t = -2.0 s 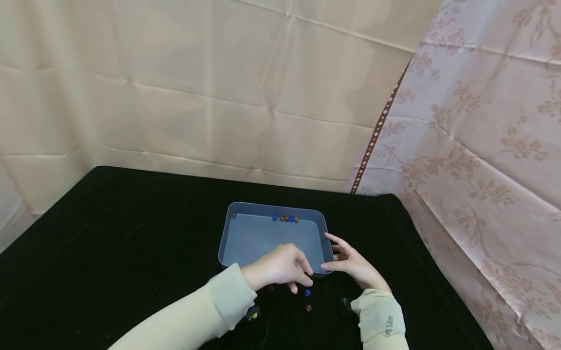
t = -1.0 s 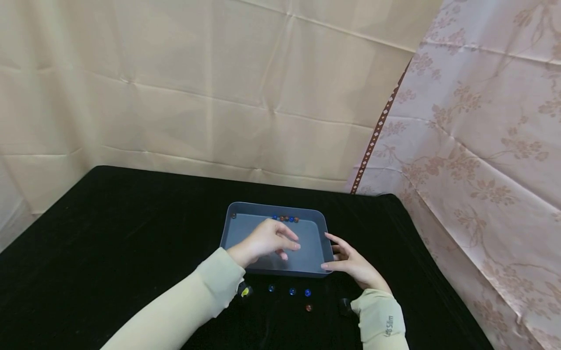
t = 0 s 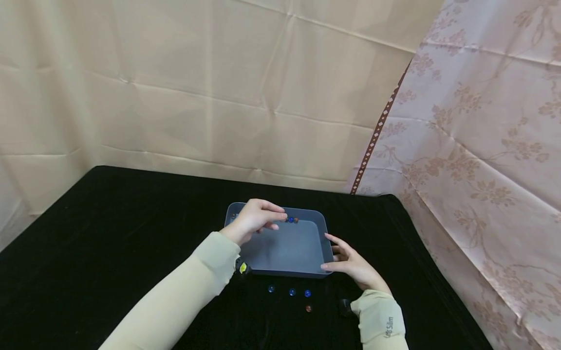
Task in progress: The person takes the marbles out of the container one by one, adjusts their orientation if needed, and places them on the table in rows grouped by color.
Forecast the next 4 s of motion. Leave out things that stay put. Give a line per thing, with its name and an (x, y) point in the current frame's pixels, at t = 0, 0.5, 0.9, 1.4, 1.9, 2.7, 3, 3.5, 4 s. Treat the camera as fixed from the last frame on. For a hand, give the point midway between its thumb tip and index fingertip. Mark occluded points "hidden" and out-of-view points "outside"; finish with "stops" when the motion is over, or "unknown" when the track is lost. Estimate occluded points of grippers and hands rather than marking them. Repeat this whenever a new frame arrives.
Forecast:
left hand: (286, 215) (282, 203) (276, 198) (273, 199) (274, 209) (276, 215) (277, 217) stops

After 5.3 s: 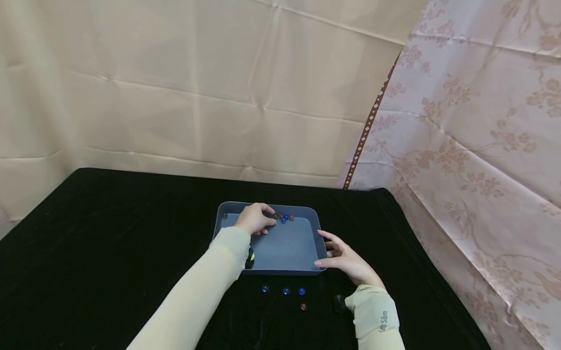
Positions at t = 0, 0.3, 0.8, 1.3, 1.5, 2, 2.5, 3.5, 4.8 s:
amber glass marble: (276, 216) (276, 216) (276, 218) (277, 219) (277, 219) hidden hidden hidden (258, 251)
left hand: (277, 218) (279, 218) (280, 222) (279, 224) (280, 223) (282, 215) (283, 206) (279, 216) (262, 253)

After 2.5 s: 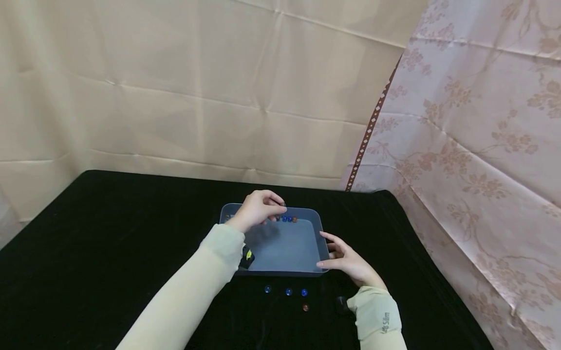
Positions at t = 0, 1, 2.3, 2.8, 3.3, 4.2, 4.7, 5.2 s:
amber glass marble: hidden hidden (261, 252) (259, 267) (258, 279) (256, 286) stops
left hand: (286, 208) (282, 217) (265, 254) (261, 269) (261, 280) (260, 288) (260, 288) (259, 293)

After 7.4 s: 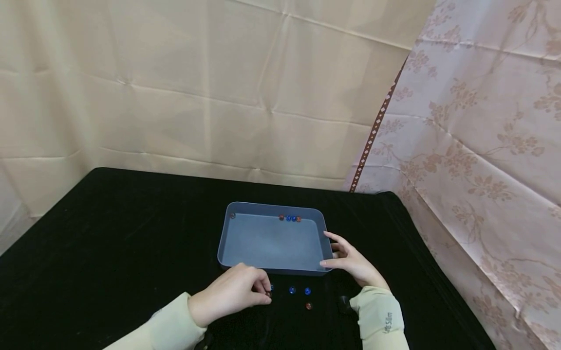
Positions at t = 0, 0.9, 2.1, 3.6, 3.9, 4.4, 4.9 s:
amber glass marble: (268, 295) (281, 294) (292, 301) stops
left hand: (273, 298) (284, 297) (295, 305) (296, 306) (296, 307) (297, 279) (295, 232)

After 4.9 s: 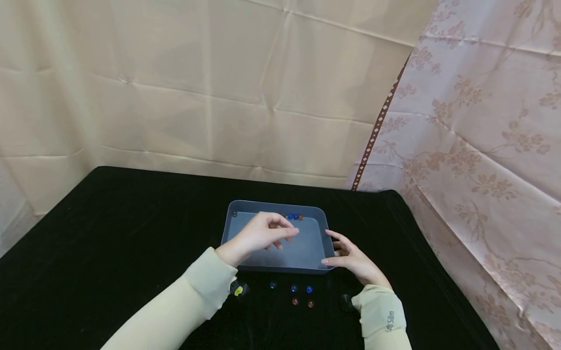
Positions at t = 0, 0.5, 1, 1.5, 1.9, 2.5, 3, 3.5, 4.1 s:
left hand: (297, 231) (291, 210) (287, 199) (290, 203) (287, 209) (284, 220) (283, 222) (288, 216) (294, 215)

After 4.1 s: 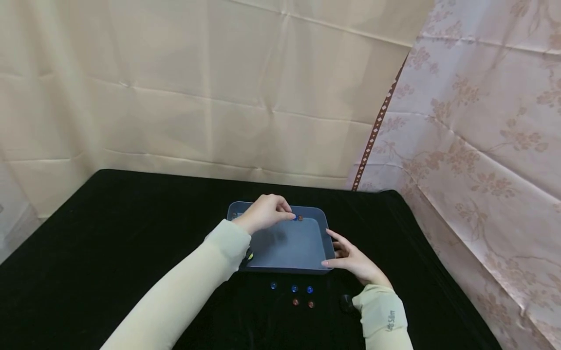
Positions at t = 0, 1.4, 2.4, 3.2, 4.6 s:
amber glass marble: hidden (290, 268) (277, 293) (274, 298) (272, 300)
left hand: (294, 216) (293, 273) (281, 297) (278, 304) (275, 305)

